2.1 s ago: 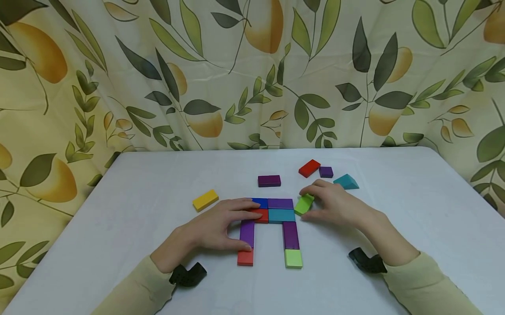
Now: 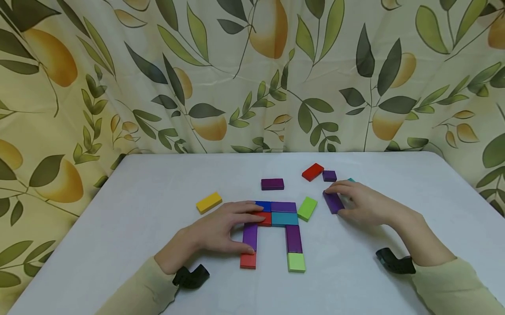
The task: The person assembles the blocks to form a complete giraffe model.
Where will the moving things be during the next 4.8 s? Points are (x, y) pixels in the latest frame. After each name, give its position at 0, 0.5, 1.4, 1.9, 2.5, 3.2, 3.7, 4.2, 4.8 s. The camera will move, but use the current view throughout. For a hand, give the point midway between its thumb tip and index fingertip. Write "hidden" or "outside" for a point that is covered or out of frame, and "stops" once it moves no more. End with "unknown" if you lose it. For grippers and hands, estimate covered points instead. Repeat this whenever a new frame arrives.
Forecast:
violet rectangular block: (333, 202) (326, 189) (316, 189) stops
right hand: (339, 203) (332, 191) (323, 191) (320, 193) (318, 193) (317, 193) (320, 178) (320, 170) (320, 170)

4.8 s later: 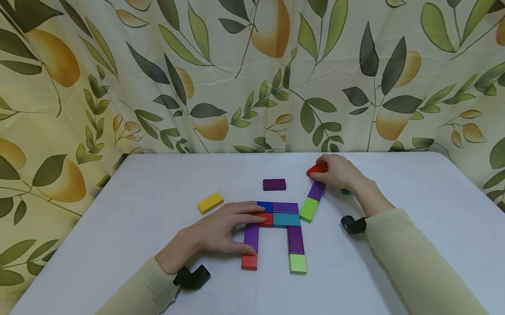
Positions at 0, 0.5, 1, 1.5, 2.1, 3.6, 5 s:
red rectangular block: (316, 170) (326, 173) stops
small purple square block: (332, 174) (332, 174) (332, 174) (332, 174) (337, 178) (343, 177) (343, 177)
right hand: (323, 170) (332, 174) (327, 177) (329, 178) (345, 177) (337, 167) (285, 182)

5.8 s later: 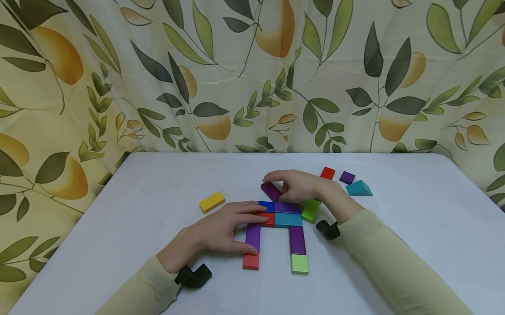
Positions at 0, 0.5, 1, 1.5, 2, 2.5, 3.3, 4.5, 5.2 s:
dark purple rectangular block: (271, 191) (277, 182) (312, 159) (331, 158) (332, 161) stops
small purple square block: (347, 177) (347, 177) (347, 177) (347, 177) (347, 177) (347, 177) (347, 177) (357, 179) (343, 156)
right hand: (280, 190) (286, 183) (318, 160) (336, 157) (338, 160) (341, 163) (350, 169) (364, 180) (352, 157)

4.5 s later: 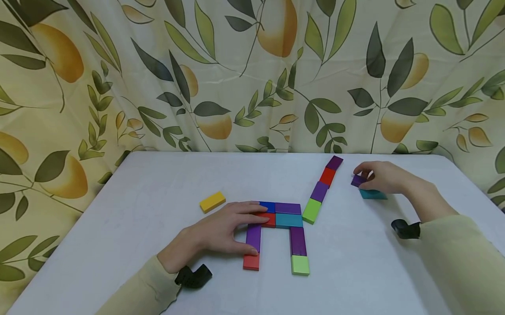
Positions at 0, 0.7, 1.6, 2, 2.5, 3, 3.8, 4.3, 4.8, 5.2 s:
small purple square block: (358, 180) (344, 156) (341, 153) stops
teal triangular block: (372, 193) (372, 193) (372, 193) (372, 193) (372, 193) (372, 193) (372, 193) (371, 191) (371, 184) (367, 181)
right hand: (365, 181) (353, 158) (352, 154) (353, 155) (353, 155) (362, 157) (380, 182) (379, 186) (380, 179) (377, 178)

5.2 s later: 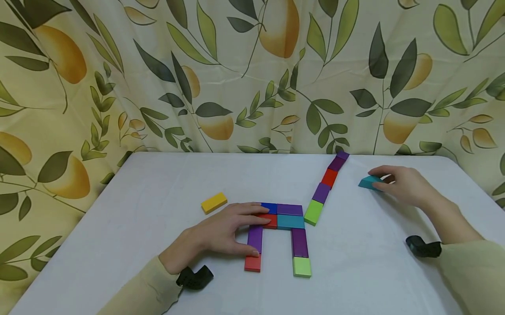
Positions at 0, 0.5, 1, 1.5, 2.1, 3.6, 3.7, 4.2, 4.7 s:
teal triangular block: (370, 183) (363, 170) (358, 163) stops
right hand: (380, 179) (372, 166) (369, 160) (367, 158) (366, 157) (308, 212) (303, 219) (299, 235) (299, 235)

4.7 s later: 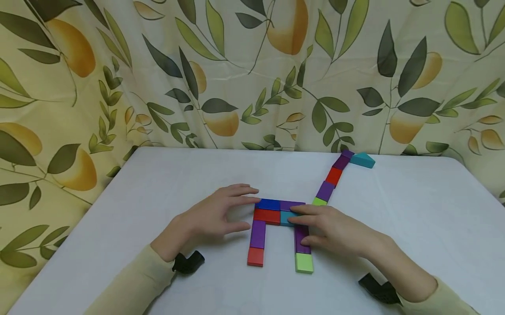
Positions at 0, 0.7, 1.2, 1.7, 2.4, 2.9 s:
yellow rectangular block: (218, 198) (218, 198) (220, 198) (233, 206) (241, 208) (241, 209)
left hand: (264, 214) (233, 198) (230, 199) (241, 209) (249, 212) (250, 212)

